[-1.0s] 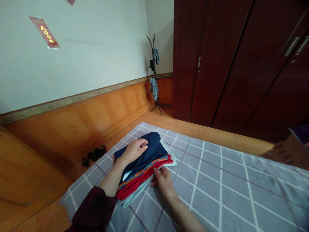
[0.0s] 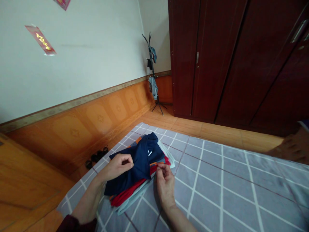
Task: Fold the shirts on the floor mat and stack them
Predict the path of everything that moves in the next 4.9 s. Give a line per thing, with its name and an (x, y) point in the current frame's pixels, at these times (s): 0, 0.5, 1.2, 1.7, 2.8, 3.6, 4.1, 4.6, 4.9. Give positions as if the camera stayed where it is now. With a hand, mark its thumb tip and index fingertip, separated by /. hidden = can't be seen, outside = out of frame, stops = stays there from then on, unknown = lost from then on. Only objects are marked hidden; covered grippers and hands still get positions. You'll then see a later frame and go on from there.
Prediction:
navy blue shirt: (135, 164) (139, 166) (138, 170) (134, 166) (134, 172) (125, 174) (125, 183) (125, 191) (125, 196)
left hand: (133, 162)/(130, 167) (142, 187)/(139, 191) (131, 175)/(128, 178) (146, 181)/(141, 178) (139, 180)/(140, 176) (99, 156)/(95, 162) unknown
right hand: (157, 167)/(154, 168) (152, 166)/(152, 175) (153, 165)/(150, 169) (146, 169)/(148, 166) (149, 168)/(153, 165) (153, 171)/(157, 178) (158, 169)/(156, 176) (164, 166)/(163, 160) (165, 167)/(164, 158)

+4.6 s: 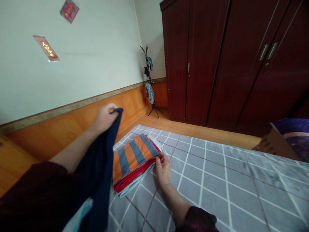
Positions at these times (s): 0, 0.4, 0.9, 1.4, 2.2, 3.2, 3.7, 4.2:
navy blue shirt: (127, 178) (126, 183) (128, 181) (130, 182) hidden hidden (104, 168) (106, 167)
orange and grey striped shirt: (133, 158) (133, 158) (133, 158) (132, 150) hidden hidden (140, 176) (141, 173)
red shirt: (135, 174) (135, 174) (135, 174) (135, 174) (135, 174) (135, 174) (135, 174) (135, 145)

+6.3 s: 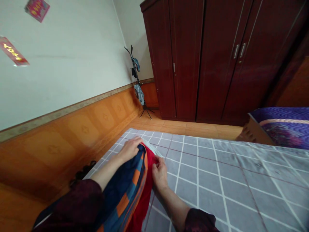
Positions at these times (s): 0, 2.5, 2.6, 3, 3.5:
navy blue shirt: hidden hidden (109, 187) (131, 185) (131, 183)
orange and grey striped shirt: hidden hidden (136, 186) (143, 192) (143, 190)
red shirt: hidden hidden (142, 159) (113, 153) (113, 154)

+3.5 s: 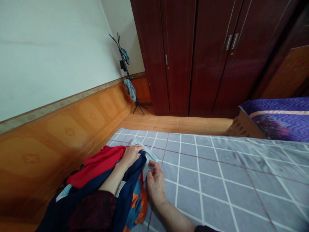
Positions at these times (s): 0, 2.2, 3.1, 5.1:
navy blue shirt: (123, 197) hidden outside outside
orange and grey striped shirt: (138, 203) hidden (126, 202) (108, 215)
red shirt: (98, 165) hidden (88, 173) (94, 191)
pale grey T-shirt: (149, 155) hidden (103, 180) (227, 198)
right hand: (150, 172)/(148, 162) (150, 170)/(150, 163) (150, 170)/(148, 162) outside

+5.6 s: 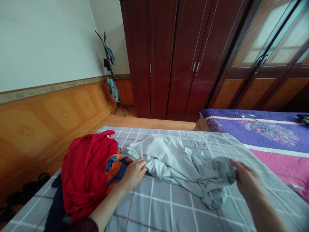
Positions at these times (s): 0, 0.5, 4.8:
pale grey T-shirt: (179, 164) (174, 182) (173, 180)
left hand: (145, 169)/(147, 174) (140, 178)/(142, 177) (141, 137)/(140, 135)
right hand: (231, 161)/(231, 162) (169, 146)/(164, 143) unknown

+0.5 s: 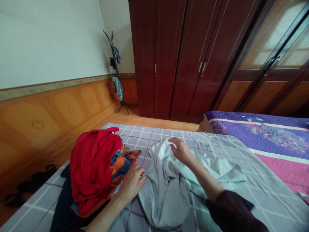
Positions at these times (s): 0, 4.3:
left hand: (143, 174)/(144, 173) (144, 135)/(144, 133)

